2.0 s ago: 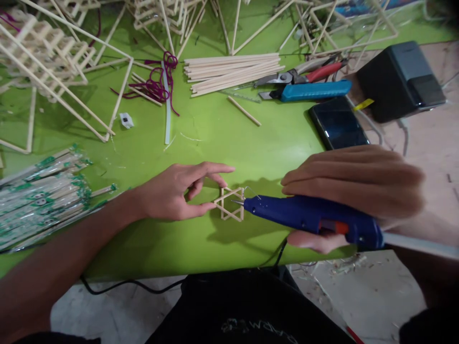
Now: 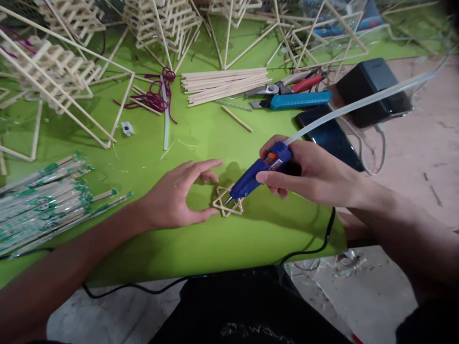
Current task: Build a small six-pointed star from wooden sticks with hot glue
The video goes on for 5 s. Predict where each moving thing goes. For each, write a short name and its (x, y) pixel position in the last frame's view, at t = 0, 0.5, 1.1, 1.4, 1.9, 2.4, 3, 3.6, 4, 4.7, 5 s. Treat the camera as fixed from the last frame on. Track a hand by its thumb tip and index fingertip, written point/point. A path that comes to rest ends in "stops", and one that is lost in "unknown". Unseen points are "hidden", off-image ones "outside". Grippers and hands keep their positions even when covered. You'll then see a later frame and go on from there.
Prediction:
blue hot glue gun: (262, 169) (262, 173) (261, 170) (256, 169) (266, 165) (271, 161) (273, 158) (274, 157) (271, 159) stops
small six-pointed wooden star: (228, 201) (229, 200) (229, 199) (229, 199) (229, 199) (226, 198) (227, 194) (225, 189) (225, 185) (219, 181) (219, 182)
left hand: (217, 211)/(224, 163) (216, 207)/(229, 167) (216, 208)/(227, 167) (216, 208)/(226, 166) (216, 209)/(223, 162) (212, 205)/(217, 158) (210, 207)/(213, 156) (212, 198)/(224, 177) (214, 198)/(223, 176) (211, 192)/(219, 167) (211, 197)/(219, 167)
right hand: (257, 185)/(263, 165) (256, 190)/(264, 170) (257, 181)/(267, 170) (253, 181)/(261, 169) (266, 172)/(271, 163) (272, 163)/(271, 155) (278, 157)/(274, 148) (273, 168)/(276, 149) (269, 174)/(270, 160) (266, 171)/(270, 163) (263, 175)/(267, 162)

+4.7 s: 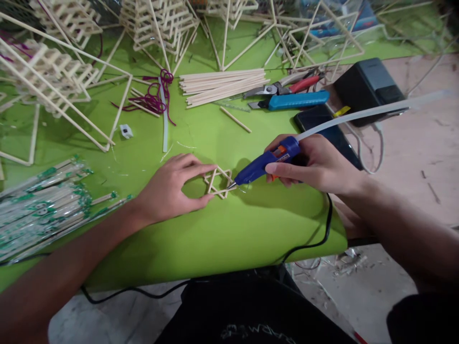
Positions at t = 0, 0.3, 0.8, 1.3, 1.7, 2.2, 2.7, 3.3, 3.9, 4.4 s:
blue hot glue gun: (269, 160) (267, 162) (280, 178) (275, 177) (274, 167) (272, 165) (271, 164) (271, 169) stops
left hand: (211, 194)/(219, 168) (211, 198)/(219, 169) (211, 192)/(225, 167) (213, 192)/(225, 171) (216, 190)/(227, 169) (217, 191)/(224, 167) (218, 191)/(231, 166) (218, 190)/(228, 167) stops
right hand: (265, 173)/(269, 164) (263, 176)/(267, 163) (264, 195)/(278, 177) (261, 191)/(279, 172) (261, 175)/(285, 167) (259, 172)/(284, 168) (257, 173)/(284, 166) (258, 183)/(280, 166) stops

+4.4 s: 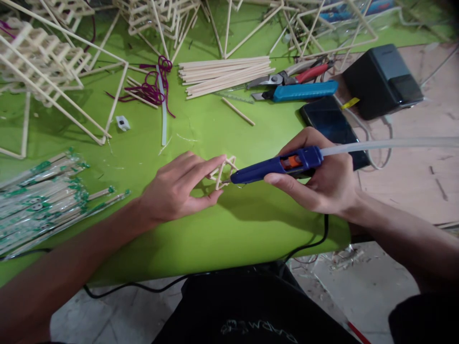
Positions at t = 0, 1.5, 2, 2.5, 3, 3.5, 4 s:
blue hot glue gun: (278, 166) hidden (278, 202) (273, 215) stops

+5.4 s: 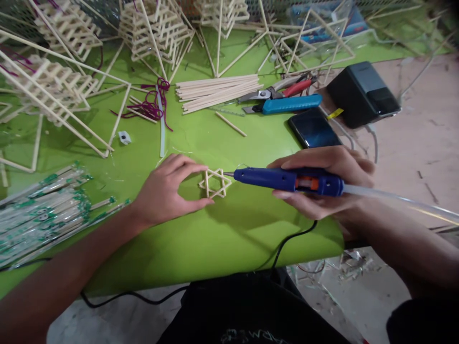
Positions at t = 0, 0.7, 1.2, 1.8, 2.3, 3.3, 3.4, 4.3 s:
blue hot glue gun: (288, 181) (257, 147) (255, 151) (255, 153) (254, 154) stops
small six-pointed wooden star: (215, 183) (213, 187) (213, 187) (200, 196) (145, 172) stops
left hand: (211, 201)/(207, 169) (207, 204)/(207, 171) (207, 204)/(206, 171) (195, 208)/(189, 181) (153, 186)/(125, 172) (222, 198)/(223, 196) (221, 201)/(220, 201) (221, 204)/(219, 203)
right hand: (270, 190)/(285, 170) (253, 158)/(249, 144) (250, 166)/(248, 148) (252, 177)/(253, 144) (254, 185)/(254, 152) (250, 125)/(248, 122) (235, 112)/(235, 106) (213, 100)/(212, 85)

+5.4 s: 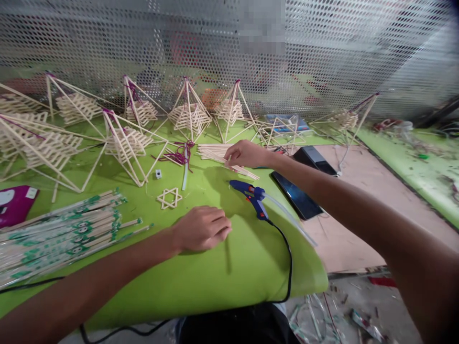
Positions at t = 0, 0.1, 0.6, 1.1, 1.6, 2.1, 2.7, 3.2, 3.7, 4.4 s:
small bunch of long wooden sticks: (238, 168) (238, 169) (229, 141) (217, 172) (215, 176) (213, 177) (212, 178) (212, 178) (212, 180) (213, 188)
left hand: (228, 228)/(227, 229) (228, 228)/(227, 229) (224, 207)/(220, 203) (224, 204)/(223, 192) (221, 197)/(216, 186) (220, 195)/(210, 180) (218, 193)/(206, 175) (219, 193)/(204, 170) (219, 193)/(202, 171) (218, 199)/(209, 177)
right hand: (226, 165)/(227, 164) (226, 167)/(227, 167) (221, 147)/(228, 144) (214, 175)/(213, 170) (233, 166)/(234, 164) (232, 173)/(232, 167) (234, 169)/(234, 166) (235, 168)/(234, 165) (236, 168)/(238, 161) (234, 177)/(237, 172)

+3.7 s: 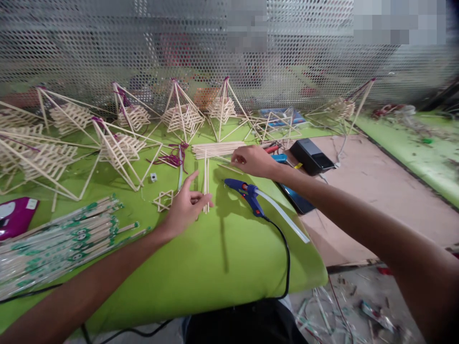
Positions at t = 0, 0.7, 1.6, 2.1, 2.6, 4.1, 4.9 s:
blue hot glue gun: (245, 192) (245, 192) (245, 192) (245, 192) (254, 182) (268, 178) (268, 178)
small bunch of long wooden sticks: (206, 181) (207, 188) (210, 194) (208, 195) (208, 196) (207, 195) (201, 192)
short wooden stick: (228, 167) (232, 169) (194, 153) hidden hidden hidden hidden
left hand: (212, 193)/(196, 172) (212, 199)/(204, 177) (215, 214)/(217, 199) (215, 214)/(214, 197) (218, 217)/(211, 196) (217, 216)/(211, 196) (208, 208)/(204, 188)
right hand: (231, 166)/(232, 159) (230, 175)/(232, 170) (196, 159)/(196, 152) (259, 172)/(254, 174) (253, 193)/(262, 194) (217, 183)/(219, 171) (227, 185)/(223, 181)

